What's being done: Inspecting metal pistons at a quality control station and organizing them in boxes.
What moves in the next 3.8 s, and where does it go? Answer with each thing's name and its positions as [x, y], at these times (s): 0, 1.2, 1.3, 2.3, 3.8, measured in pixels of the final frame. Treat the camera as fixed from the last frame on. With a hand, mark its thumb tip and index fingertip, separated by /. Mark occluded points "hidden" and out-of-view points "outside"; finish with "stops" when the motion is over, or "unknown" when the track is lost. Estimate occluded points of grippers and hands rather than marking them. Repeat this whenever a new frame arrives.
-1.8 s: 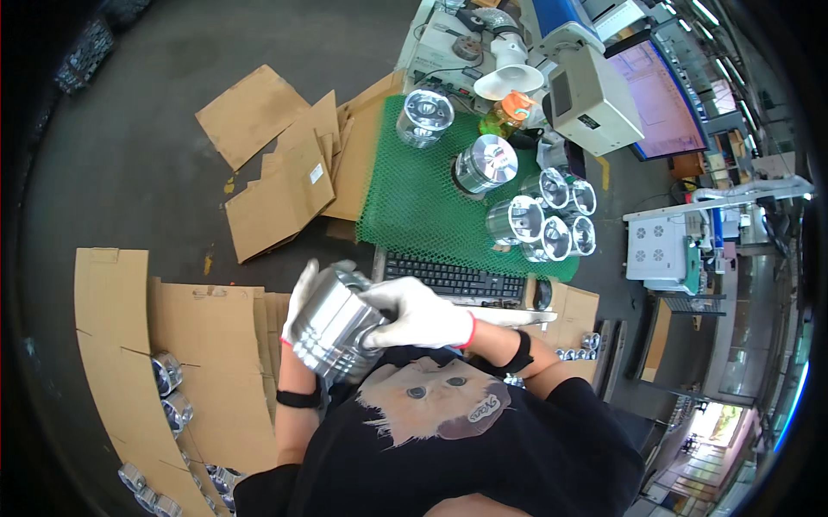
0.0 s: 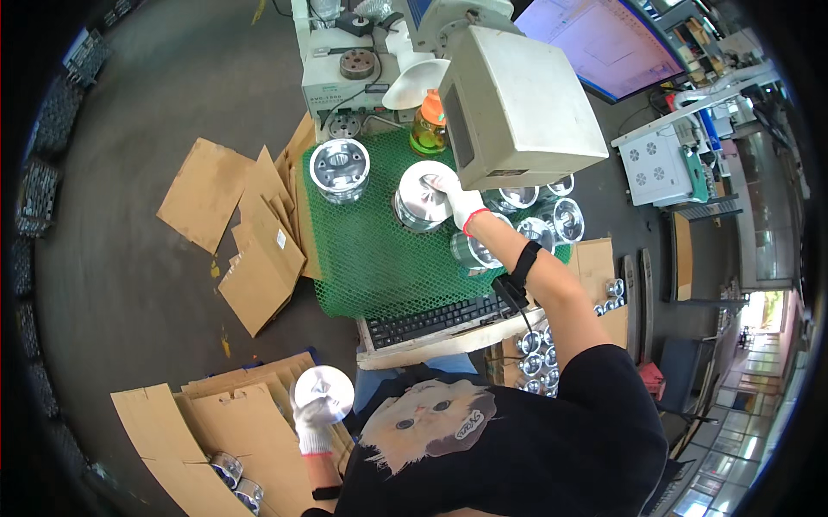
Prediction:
shiny metal piston: [323, 394] [325, 377] [326, 378] [453, 341] [346, 217]
left hand: [319, 399]/[312, 383] [328, 320]/[326, 296] [330, 321]/[328, 297] [428, 359]/[433, 327] [328, 252]/[345, 241]
right hand: [435, 180]/[435, 177] [393, 251]/[404, 213] [389, 271]/[397, 237] [500, 309]/[458, 306] [341, 242]/[338, 231]

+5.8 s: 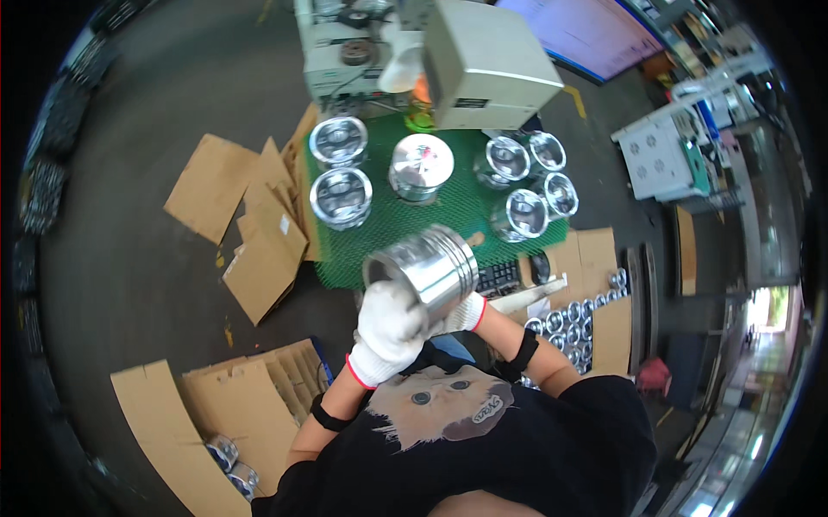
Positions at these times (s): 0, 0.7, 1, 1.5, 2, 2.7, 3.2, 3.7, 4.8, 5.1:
shiny metal piston: [420, 167] [421, 204] [364, 318] [307, 361] [310, 367] [352, 316] [390, 327] [409, 323] [354, 256] [357, 260]
shiny metal piston: [422, 273] [480, 275] [433, 187] [420, 166] [412, 161] [421, 168] stops
left hand: [431, 328]/[432, 304] [412, 221]/[388, 182] [364, 331]/[337, 295] [302, 373]/[297, 359] [277, 327]/[274, 314] [335, 327]/[335, 295] [368, 342]/[369, 322] [340, 356]/[347, 346] [324, 278]/[362, 277] [301, 296]/[314, 296]
right hand: [416, 331]/[397, 293] [497, 264]/[495, 261] [443, 172]/[447, 166] [424, 144]/[424, 144] [394, 183]/[402, 146] [405, 279]/[397, 281] [411, 278]/[381, 292] [404, 341]/[401, 321] [356, 233]/[338, 201] [355, 240]/[346, 215]

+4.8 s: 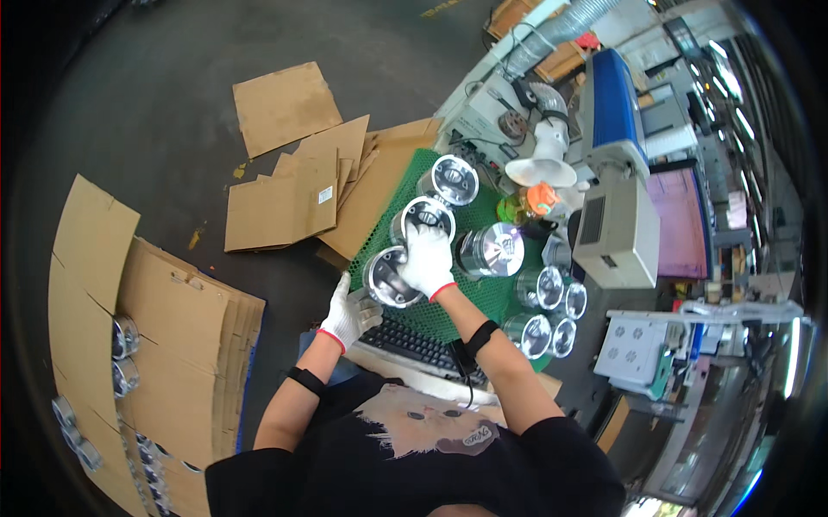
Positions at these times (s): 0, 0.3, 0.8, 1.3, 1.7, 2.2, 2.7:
shiny metal piston: [450, 181] [450, 181] [439, 172] [371, 248] [332, 397] [368, 464] [397, 487]
shiny metal piston: [424, 224] [424, 232] [432, 410] outside outside outside [440, 515]
shiny metal piston: [392, 277] [388, 280] [395, 451] outside [286, 516] outside [411, 506]
left hand: [346, 272]/[370, 294] [316, 273]/[320, 280] [446, 208]/[449, 182] [398, 241]/[395, 224] [363, 388]/[355, 398] [370, 480]/[378, 463] [388, 500]/[398, 493]
right hand: [403, 259]/[410, 223] [398, 263]/[407, 239] [409, 431]/[415, 410] outside outside outside [423, 509]/[432, 506]

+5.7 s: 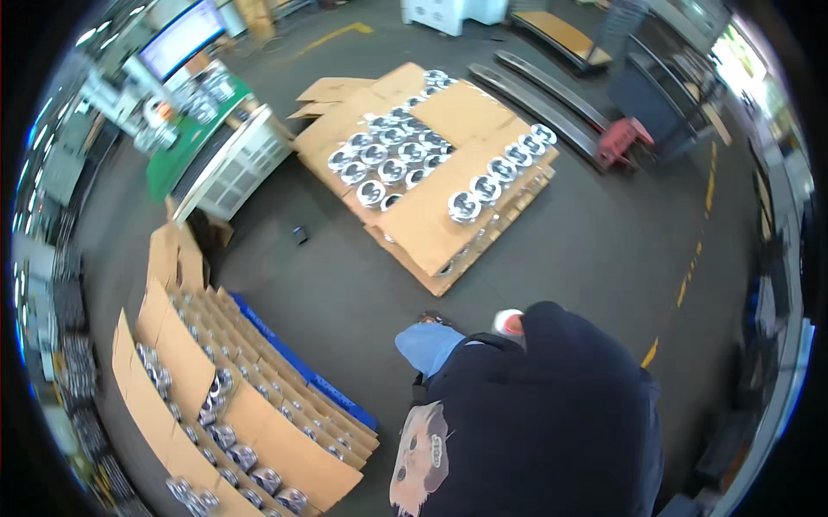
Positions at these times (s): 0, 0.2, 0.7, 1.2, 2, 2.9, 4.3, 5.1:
shiny metal piston: hidden hidden outside outside outside outside [215, 500] [228, 274]
shiny metal piston: hidden hidden [188, 507] [188, 507] [188, 507] [190, 502] [189, 479] [248, 243]
shiny metal piston: hidden hidden outside outside outside outside [196, 481] [248, 295]
left hand: [397, 419]/[393, 414] [400, 443]/[404, 441] [295, 353]/[300, 354] [287, 431]/[296, 437] outside outside outside [260, 501]/[268, 515]
right hand: [501, 337]/[503, 335] [520, 351]/[519, 349] [341, 264]/[347, 266] [276, 298]/[282, 294] [186, 463]/[183, 461] outside/[204, 516] [205, 482]/[210, 487] [250, 280]/[246, 274]

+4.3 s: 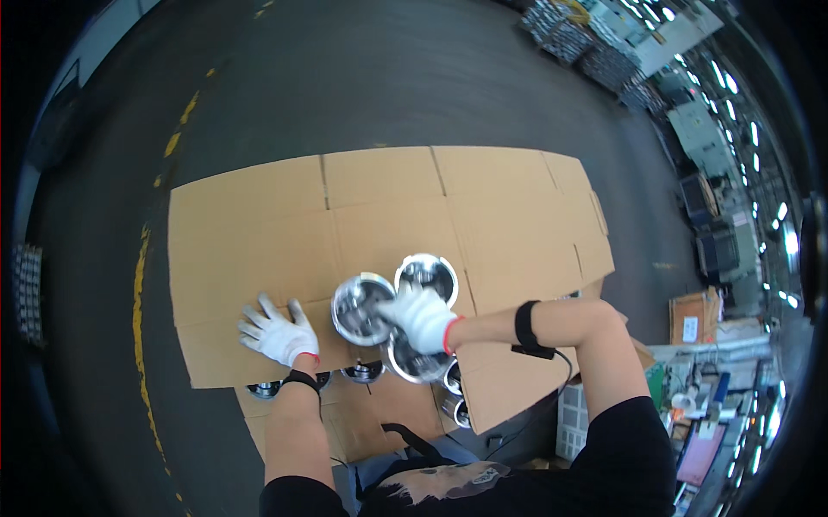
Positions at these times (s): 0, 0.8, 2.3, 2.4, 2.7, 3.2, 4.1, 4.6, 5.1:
shiny metal piston: [364, 309] [527, 510] [644, 427] stops
shiny metal piston: [426, 282] outside [645, 447] stops
shiny metal piston: [420, 352] outside [634, 447] [634, 447] [639, 445] [604, 484] [664, 407] [623, 460] [649, 449]
left hand: [290, 305]/[260, 298] [311, 308]/[284, 295] [629, 427]/[628, 423] [630, 426]/[628, 423] [630, 426]/[628, 423] [611, 428]/[606, 422] [670, 388]/[664, 395] [661, 392]/[651, 389] [655, 397]/[655, 398]
right hand: [404, 325]/[389, 315] outside/[515, 516] [632, 445]/[636, 435] [632, 445]/[637, 434] [634, 448]/[643, 437] [603, 484]/[608, 477] [669, 432]/[674, 422] [627, 469]/[623, 459] [657, 456]/[653, 451]

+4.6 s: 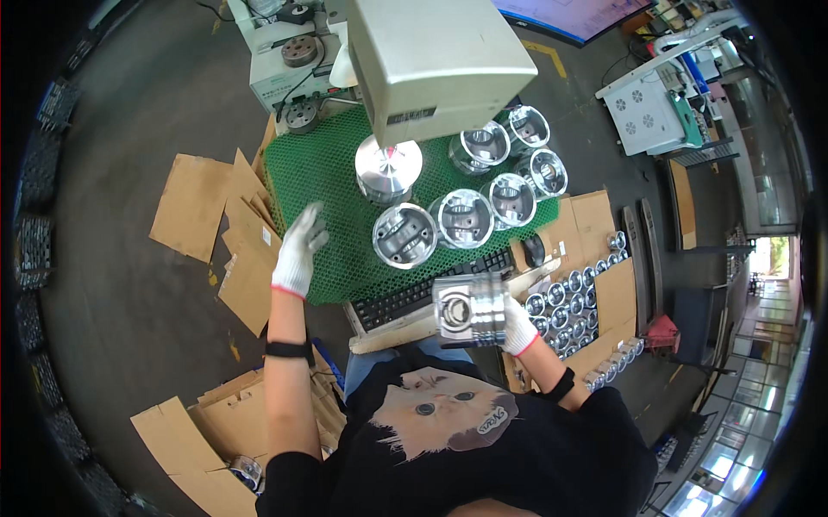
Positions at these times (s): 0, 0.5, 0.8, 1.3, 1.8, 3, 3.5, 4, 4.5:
shiny metal piston: [388, 168] [342, 196] [270, 321] [295, 385] [303, 386] [354, 363] [338, 349] [310, 155] [300, 154]
shiny metal piston: [470, 310] [478, 198] [401, 171] [386, 163] [381, 170] [387, 166] stops
left hand: [316, 214]/[319, 206] [330, 216]/[336, 202] [264, 348]/[269, 318] [294, 397]/[292, 377] [279, 359]/[275, 328] [330, 369]/[331, 357] [326, 369]/[325, 344] [316, 387]/[319, 374] [307, 335]/[311, 320]
right hand: [500, 283]/[475, 283] [510, 162]/[490, 161] [421, 160]/[421, 150] [387, 151]/[400, 147] [369, 197]/[366, 155] [407, 311]/[395, 311] [341, 357]/[333, 337] [302, 181]/[309, 168] [361, 323]/[356, 304]

